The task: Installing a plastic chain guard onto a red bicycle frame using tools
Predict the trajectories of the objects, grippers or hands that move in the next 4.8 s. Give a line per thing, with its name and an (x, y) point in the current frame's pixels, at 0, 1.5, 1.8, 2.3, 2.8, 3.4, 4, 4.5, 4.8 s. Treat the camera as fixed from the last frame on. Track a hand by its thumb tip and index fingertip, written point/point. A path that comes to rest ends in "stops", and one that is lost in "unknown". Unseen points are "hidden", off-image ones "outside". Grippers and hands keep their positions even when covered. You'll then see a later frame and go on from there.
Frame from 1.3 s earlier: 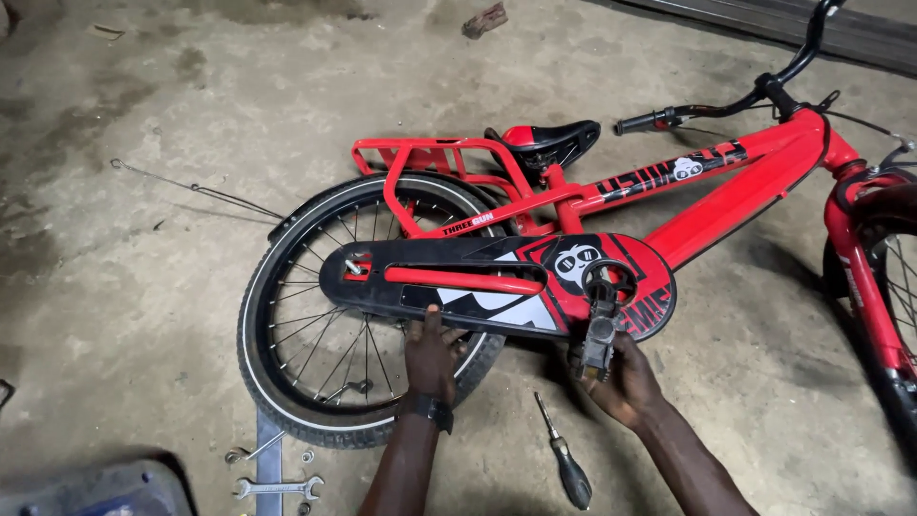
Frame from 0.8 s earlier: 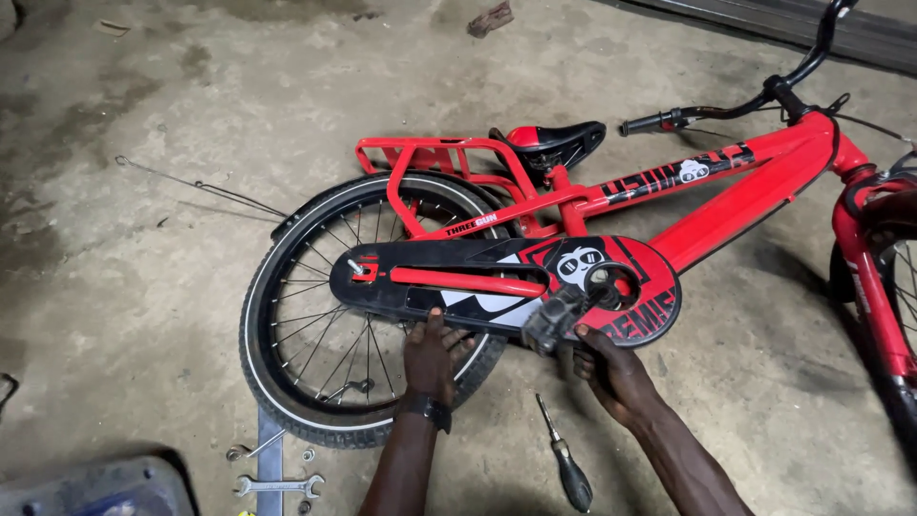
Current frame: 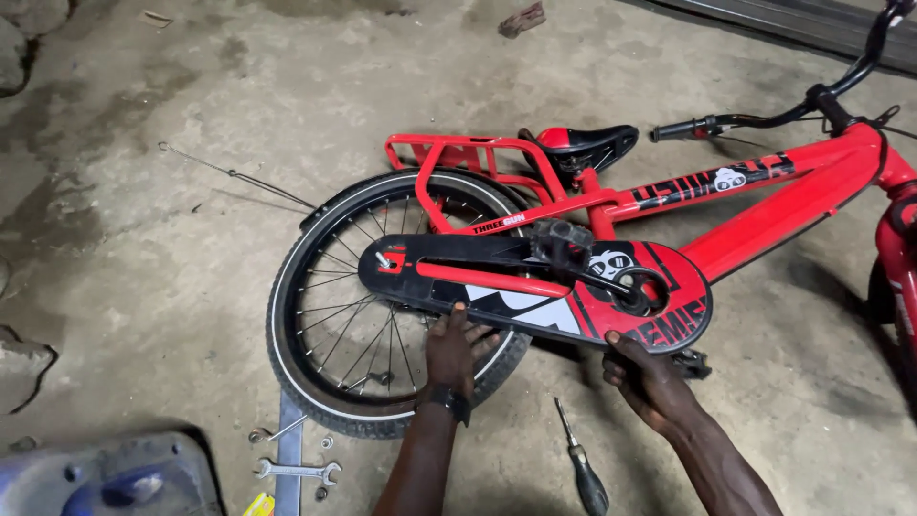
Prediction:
black and red plastic chain guard: (537, 291) (533, 285) (516, 281) (509, 267) (505, 274) (487, 282) (492, 290) stops
left hand: (458, 310)/(468, 307) (486, 288)/(490, 307) (477, 288)/(479, 308) (467, 305)/(474, 307) (407, 286)/(419, 291) (413, 288)/(417, 288) stops
right hand: (616, 340)/(618, 348) (526, 258)/(503, 268) (455, 244)/(445, 233) (396, 229)/(394, 230) (397, 240)/(391, 236) (402, 241)/(395, 237) stops

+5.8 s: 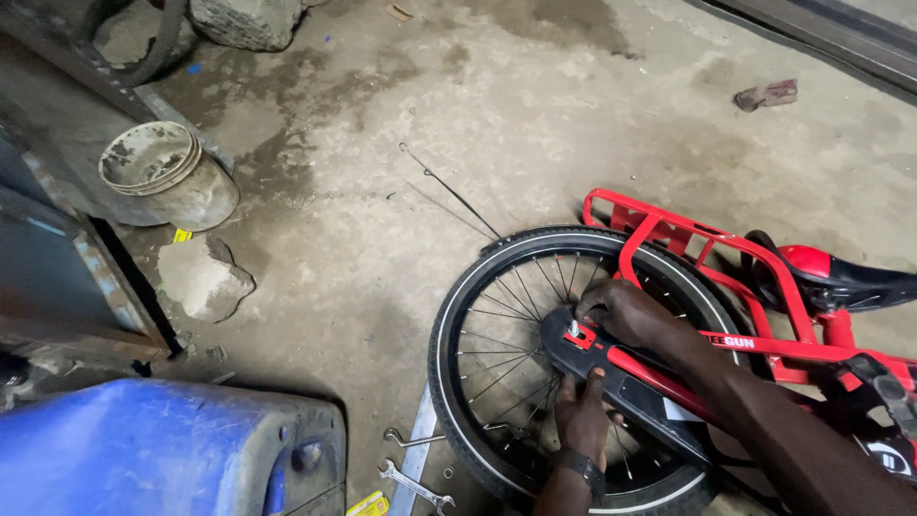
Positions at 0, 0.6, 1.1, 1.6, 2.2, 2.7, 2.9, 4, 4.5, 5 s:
black and red plastic chain guard: (685, 416) (683, 415) (690, 415) (738, 395) (734, 392) (694, 412) stops

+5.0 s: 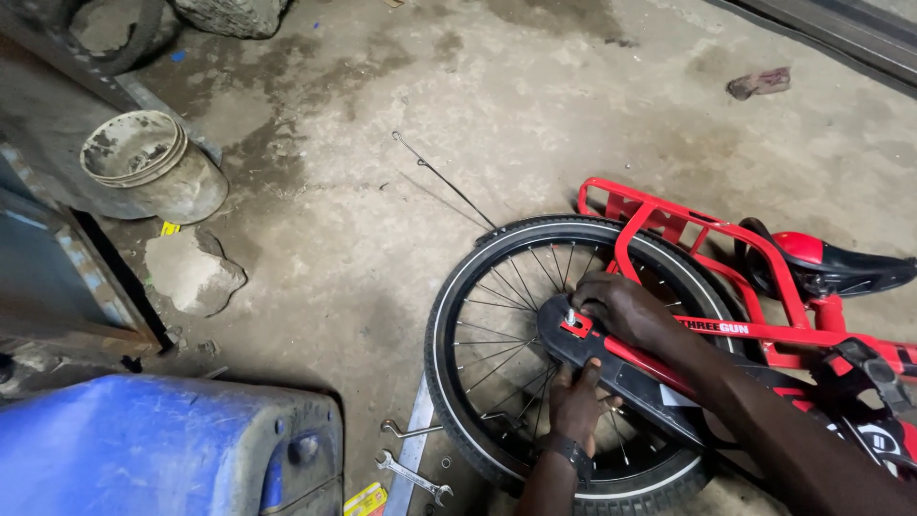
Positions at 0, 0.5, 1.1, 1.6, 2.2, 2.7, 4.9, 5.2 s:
black and red plastic chain guard: (685, 403) (685, 406) (689, 405) (730, 386) (729, 386) (731, 388) (769, 438) (778, 424)
left hand: (593, 363)/(596, 363) (595, 364)/(597, 363) (596, 366)/(594, 361) (594, 367)/(593, 359) (593, 364)/(592, 357) (593, 367)/(591, 359) (578, 348)/(554, 328) (582, 327)/(582, 304)

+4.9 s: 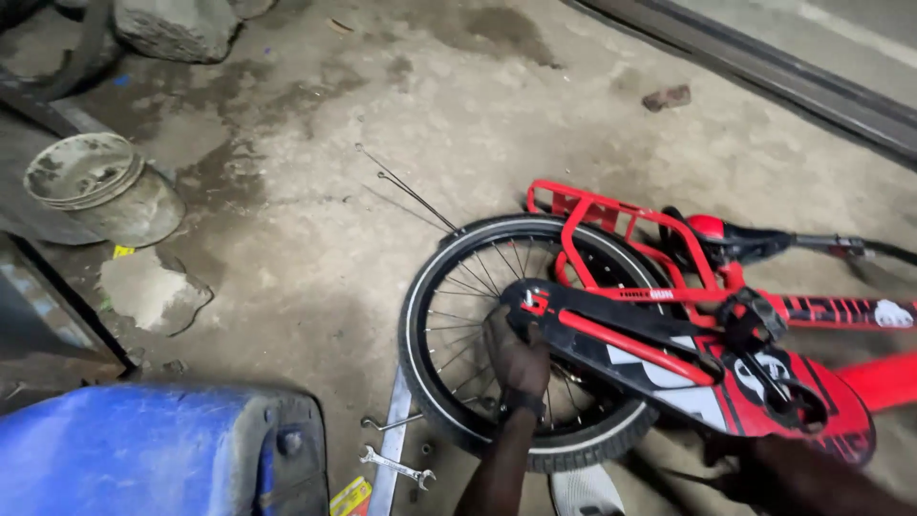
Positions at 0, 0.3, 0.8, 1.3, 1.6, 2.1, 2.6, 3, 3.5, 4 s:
black-handled screwdriver: hidden (608, 275) (563, 239) (557, 240) (560, 241) (549, 245) stops
left hand: (532, 320)/(511, 305) (534, 305)/(533, 286) (528, 299)/(533, 280) (528, 299)/(532, 279) (529, 297)/(527, 274) (527, 297)/(524, 277) (527, 298)/(526, 276) (529, 298)/(529, 274) (526, 294)/(521, 275) (525, 296)/(518, 281)

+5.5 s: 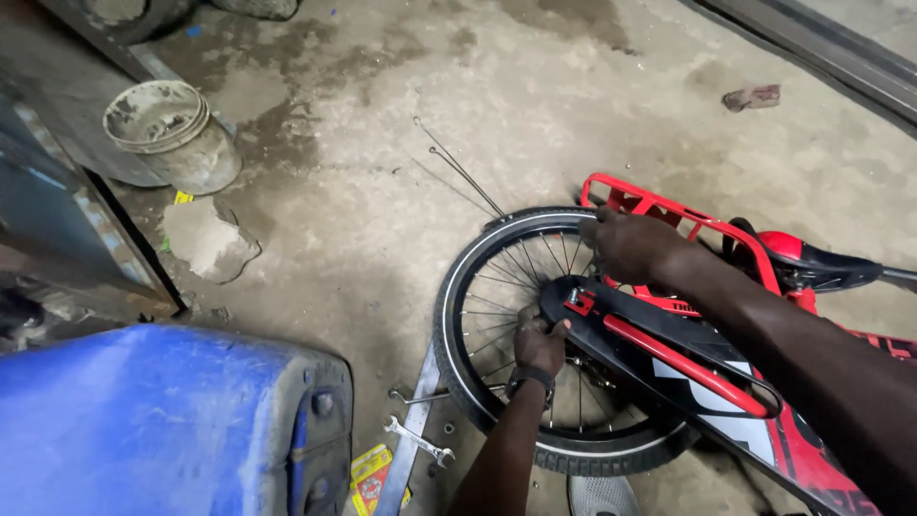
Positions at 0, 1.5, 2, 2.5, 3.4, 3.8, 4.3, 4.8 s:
black-handled screwdriver: (593, 261) (600, 261) (613, 273) (603, 272) (648, 265) (624, 378) (555, 363) (568, 398)
left hand: (569, 325)/(540, 314) (566, 323)/(543, 295) (566, 329)/(544, 301) (567, 326)/(545, 299) (548, 328)/(535, 318) (564, 368)/(566, 339) (532, 395)/(532, 392) (536, 427)/(541, 393)
right hand: (600, 268)/(596, 242) (612, 269)/(597, 236) (611, 277)/(634, 269) (602, 273)/(614, 268) (642, 257)/(661, 263) (657, 375)/(649, 367) outside (546, 514)/(532, 492)

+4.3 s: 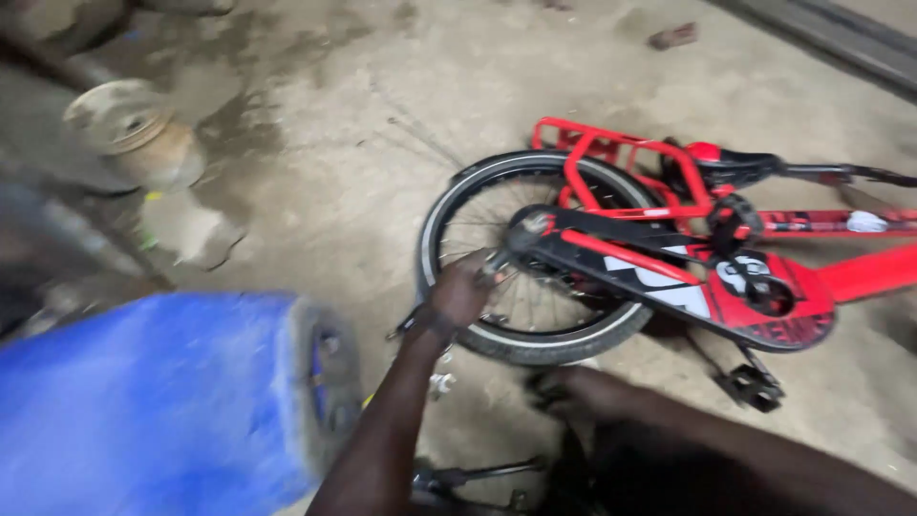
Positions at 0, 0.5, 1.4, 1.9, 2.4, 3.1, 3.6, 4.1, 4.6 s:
black and red plastic chain guard: (673, 275) (673, 275) (673, 275) (673, 275) (712, 253) (706, 266) stops
black-handled screwdriver: (513, 247) (529, 275) (745, 375) (818, 412) (815, 369) (820, 363) (823, 362) stops
left hand: (497, 280)/(497, 278) (505, 304)/(505, 277) (701, 388)/(694, 388) (713, 320)/(715, 308) (746, 314)/(750, 306) (729, 312)/(746, 318) (724, 312)/(746, 328) (727, 309)/(750, 333) (725, 309)/(748, 341)
right hand: (558, 405)/(548, 397) (531, 399)/(516, 385) (769, 383)/(752, 376) (799, 401)/(798, 411) (793, 359)/(777, 348) (799, 340)/(796, 338) (803, 338)/(794, 348) stops

